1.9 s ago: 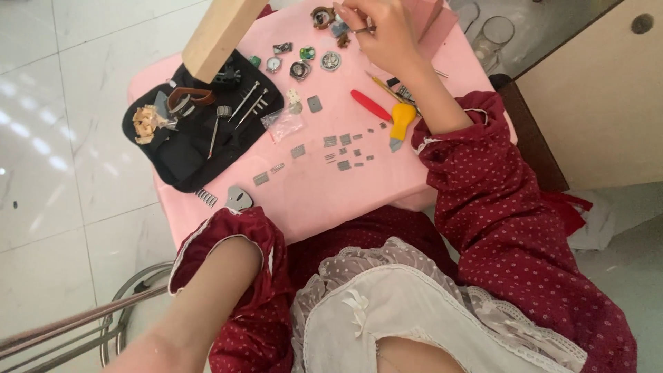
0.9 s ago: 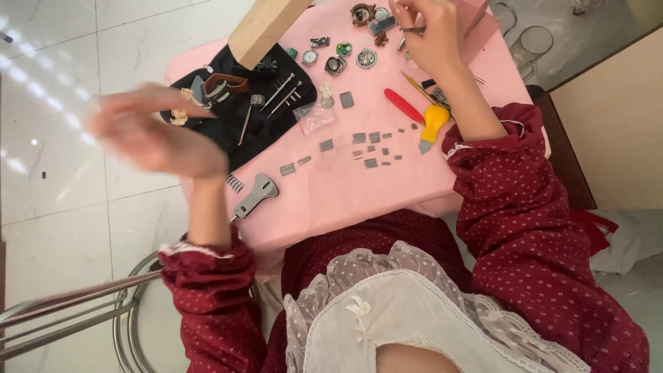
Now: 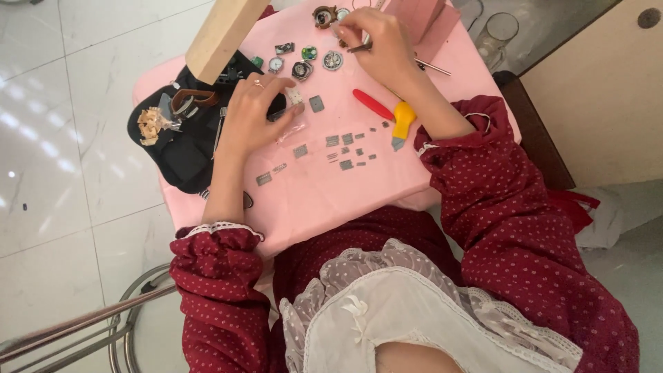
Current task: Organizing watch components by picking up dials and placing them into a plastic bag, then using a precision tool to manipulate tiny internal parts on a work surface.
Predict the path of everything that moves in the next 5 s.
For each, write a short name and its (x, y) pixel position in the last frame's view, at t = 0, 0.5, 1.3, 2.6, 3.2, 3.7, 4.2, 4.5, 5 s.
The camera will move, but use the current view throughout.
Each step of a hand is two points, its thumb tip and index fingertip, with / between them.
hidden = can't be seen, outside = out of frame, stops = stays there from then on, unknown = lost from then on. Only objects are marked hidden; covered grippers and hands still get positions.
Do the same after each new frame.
small clear plastic zip bag: (291, 126) (286, 125) (293, 89) (307, 111) (305, 106) (294, 97) stops
metal tweezers: (359, 48) (348, 60) (329, 85) (330, 84) (331, 83) (337, 73) (339, 74) (331, 85) (329, 92)
left hand: (300, 104)/(292, 88) (289, 110)/(280, 112) (283, 81)/(264, 68) (326, 130)/(313, 85) (319, 107)/(303, 79) (313, 97)/(289, 84) (309, 90)/(285, 77) stops
right hand: (338, 26)/(340, 31) (327, 41)/(325, 40) (297, 101)/(303, 101) (301, 106)/(333, 102) (302, 98)/(310, 99) (304, 76)/(313, 79) (301, 82)/(308, 78) (302, 95)/(306, 90) (299, 102)/(308, 94)

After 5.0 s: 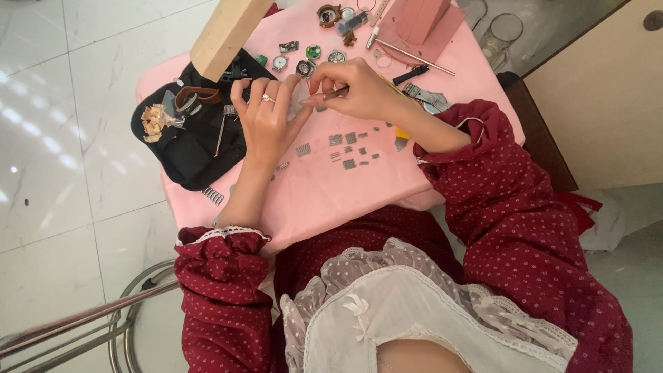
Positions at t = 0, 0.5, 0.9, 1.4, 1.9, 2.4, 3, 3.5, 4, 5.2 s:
right hand: (306, 102)/(314, 95) (312, 83)/(317, 83) (306, 100)/(312, 91) (304, 97)/(315, 82) (309, 82)/(320, 89) (309, 82)/(322, 88) (306, 94)/(315, 83) (306, 89)/(316, 87) (308, 88)/(316, 87) (312, 83)/(309, 93)

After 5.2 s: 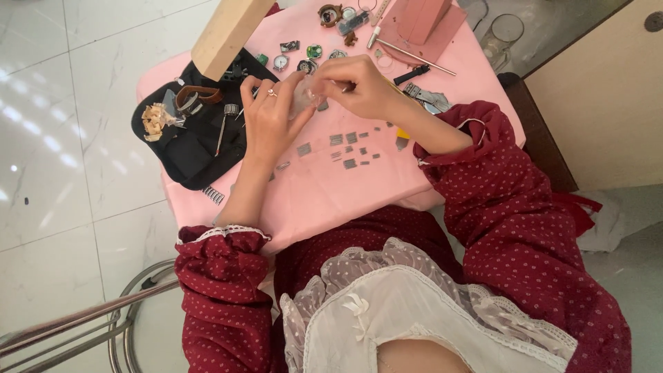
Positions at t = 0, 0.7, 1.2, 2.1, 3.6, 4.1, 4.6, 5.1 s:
small clear plastic zip bag: (305, 95) (301, 94) (299, 98) (300, 101) (303, 106) stops
metal tweezers: (347, 86) (352, 89) (351, 92) (351, 93) (337, 108) (337, 111) (344, 109) (348, 111)
left hand: (315, 95)/(300, 76) (311, 92)/(299, 79) (315, 94)/(303, 72) (315, 90)/(298, 78) (317, 96)/(304, 83) (321, 111)/(304, 84) (315, 107)/(299, 82) (317, 117)/(299, 86)
right hand: (313, 83)/(310, 92) (317, 92)/(309, 97) (312, 94)/(310, 92) (312, 93)/(302, 89) (330, 100)/(309, 111) (315, 108)/(303, 115) (323, 103)/(298, 107) (330, 118)/(296, 106)

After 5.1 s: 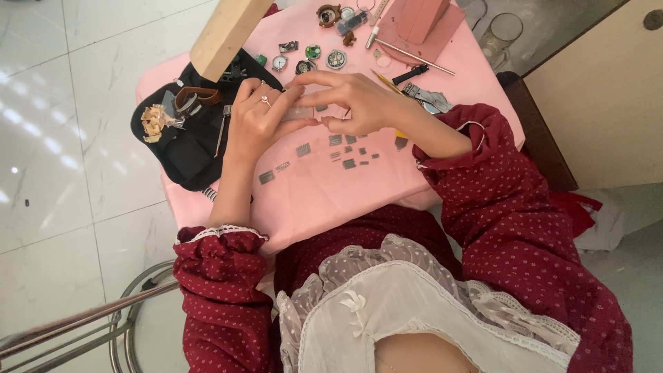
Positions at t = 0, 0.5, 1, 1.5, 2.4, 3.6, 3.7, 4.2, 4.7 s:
metal tweezers: (347, 112) (349, 108) (361, 90) (357, 89) stops
left hand: (316, 117)/(297, 87) (313, 108)/(295, 77) (312, 103)/(292, 79) stops
right hand: (329, 119)/(294, 107) (332, 107)/(294, 103) (322, 85)/(311, 79) (320, 74)/(316, 68) (317, 75)/(316, 72) stops

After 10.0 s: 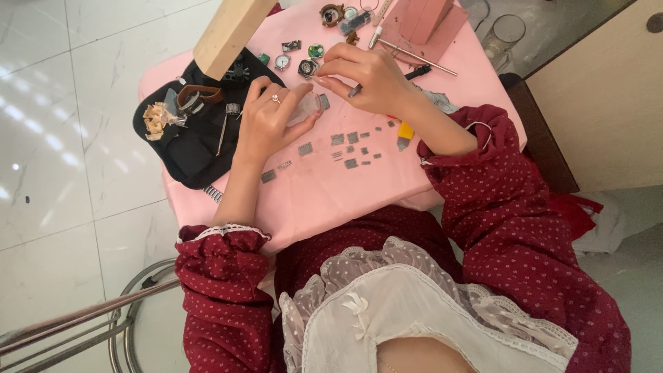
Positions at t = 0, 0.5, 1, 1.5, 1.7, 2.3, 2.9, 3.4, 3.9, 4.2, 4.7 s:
small clear plastic zip bag: (308, 107) (312, 110) (317, 111) (330, 135) (328, 137) (331, 142) stops
metal tweezers: (355, 90) (356, 90) (411, 120) (429, 137) (429, 152) (436, 124) (429, 121) (418, 126) (430, 120) (431, 116) (412, 144)
left hand: (317, 102)/(307, 87) (321, 107)/(311, 92) (327, 113)/(322, 94) (340, 139)/(338, 115) (337, 140)/(335, 117) (340, 145)/(340, 123) (342, 146)/(341, 124) stops
right hand: (320, 77)/(318, 74) (319, 76)/(319, 72) (427, 91)/(380, 96) (405, 123)/(401, 116) (403, 150)/(405, 139) (410, 122)/(419, 113) (404, 122)/(409, 111) (400, 126)/(399, 123) (411, 117)/(412, 115) (410, 119)/(409, 115) (392, 149)/(392, 145)

